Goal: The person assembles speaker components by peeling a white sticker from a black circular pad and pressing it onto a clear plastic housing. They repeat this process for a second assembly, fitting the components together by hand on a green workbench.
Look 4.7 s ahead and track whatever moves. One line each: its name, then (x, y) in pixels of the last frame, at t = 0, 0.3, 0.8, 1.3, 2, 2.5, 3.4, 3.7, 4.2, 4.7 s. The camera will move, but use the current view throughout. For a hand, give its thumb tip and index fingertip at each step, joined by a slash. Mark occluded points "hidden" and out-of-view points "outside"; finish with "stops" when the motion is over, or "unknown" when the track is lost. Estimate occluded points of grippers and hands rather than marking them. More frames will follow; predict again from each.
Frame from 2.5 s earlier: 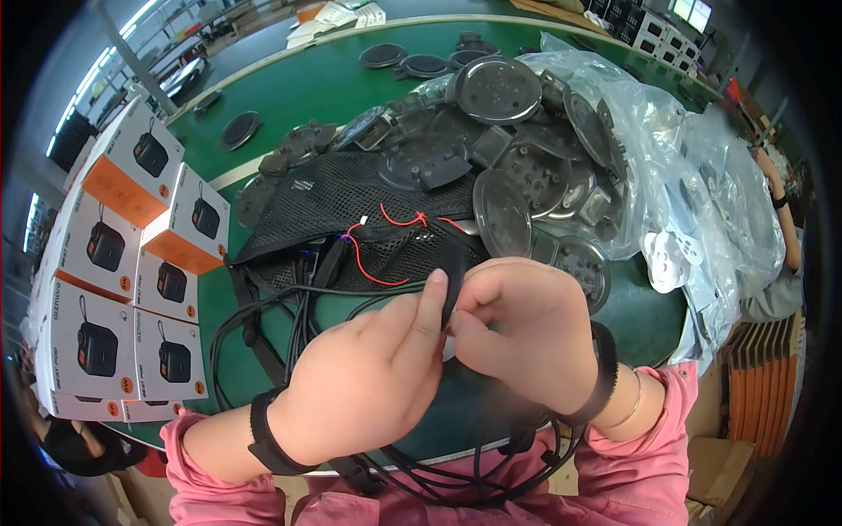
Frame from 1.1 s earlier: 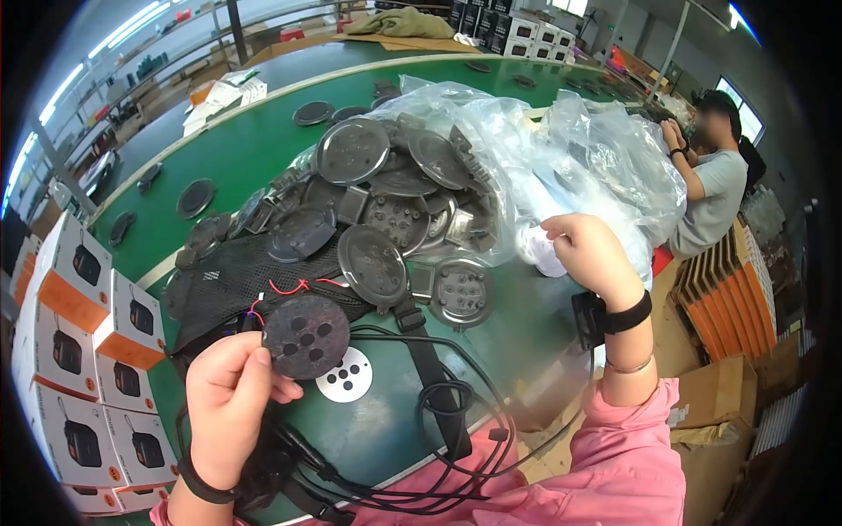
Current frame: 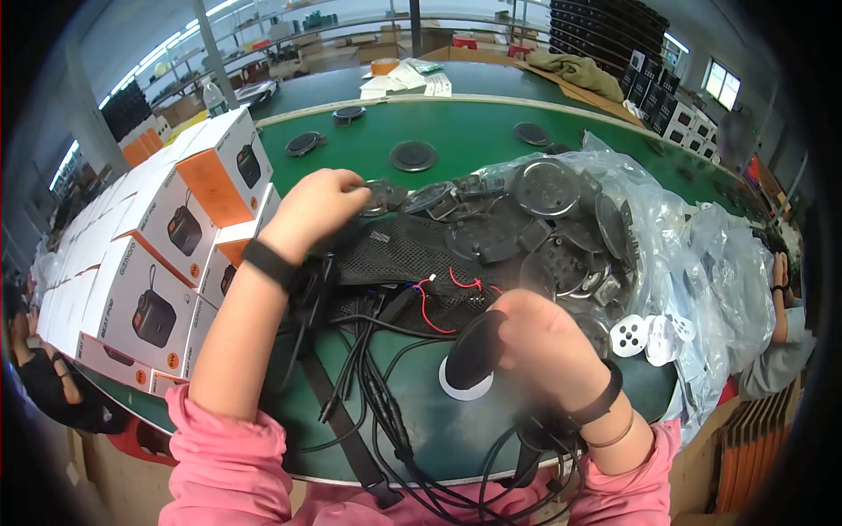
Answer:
black circular pad: (474, 350) (474, 351) (493, 349) (492, 340) (529, 353) (542, 327) (546, 323) (504, 379) (502, 374) (495, 349)
smoky clear round plastic housing: hidden hidden hidden (336, 229) (452, 310) (460, 322) (461, 309) (440, 337) (465, 330) (459, 331)
left hand: (365, 199)/(356, 187) (360, 224)/(338, 206) (368, 202)/(348, 174) (346, 239)/(318, 228) (409, 271)/(445, 261) (415, 313)/(453, 275) (424, 296)/(450, 267) (454, 305)/(466, 297) (459, 330)/(472, 277) (453, 332)/(462, 312)
right hand: (502, 330)/(495, 319) (503, 332)/(492, 319) (527, 322)/(510, 313) (524, 316)/(507, 307) (550, 332)/(539, 306) (565, 313)/(548, 291) (572, 296)/(558, 300) (525, 360)/(520, 345) (517, 346)/(508, 339) (522, 384)/(522, 369)

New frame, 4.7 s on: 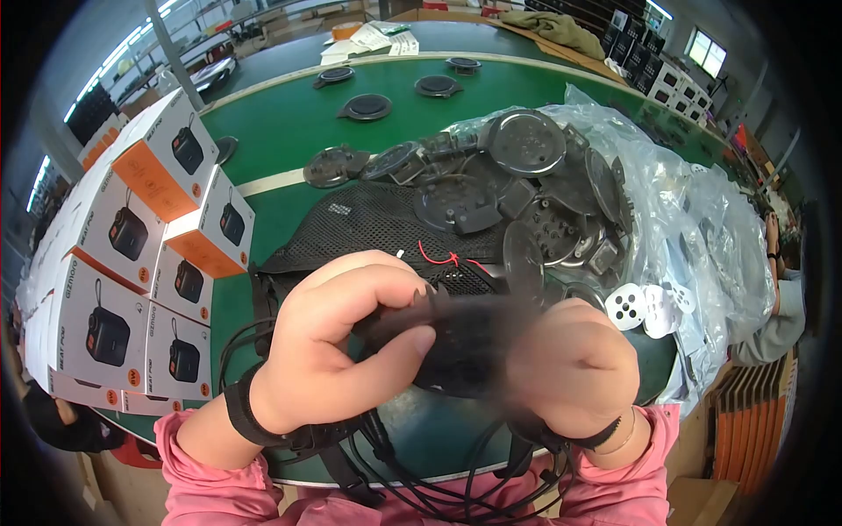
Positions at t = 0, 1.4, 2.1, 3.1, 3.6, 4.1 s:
black circular pad: (471, 350) (456, 376) (458, 371) (443, 352) (443, 337) (451, 313)
smoky clear round plastic housing: (428, 322) (436, 369) (437, 364) (441, 345) (438, 329) (451, 307)
left hand: (415, 331)/(424, 308) (444, 398)/(448, 357) (443, 384)/(444, 352) (414, 297)/(443, 299) (394, 273)/(430, 270) (399, 308)/(434, 256)
right hand: (507, 390)/(506, 379) (526, 397)/(512, 372) (522, 392)/(503, 370) (491, 330)/(512, 283) (504, 315)/(476, 279) (501, 325)/(482, 269)

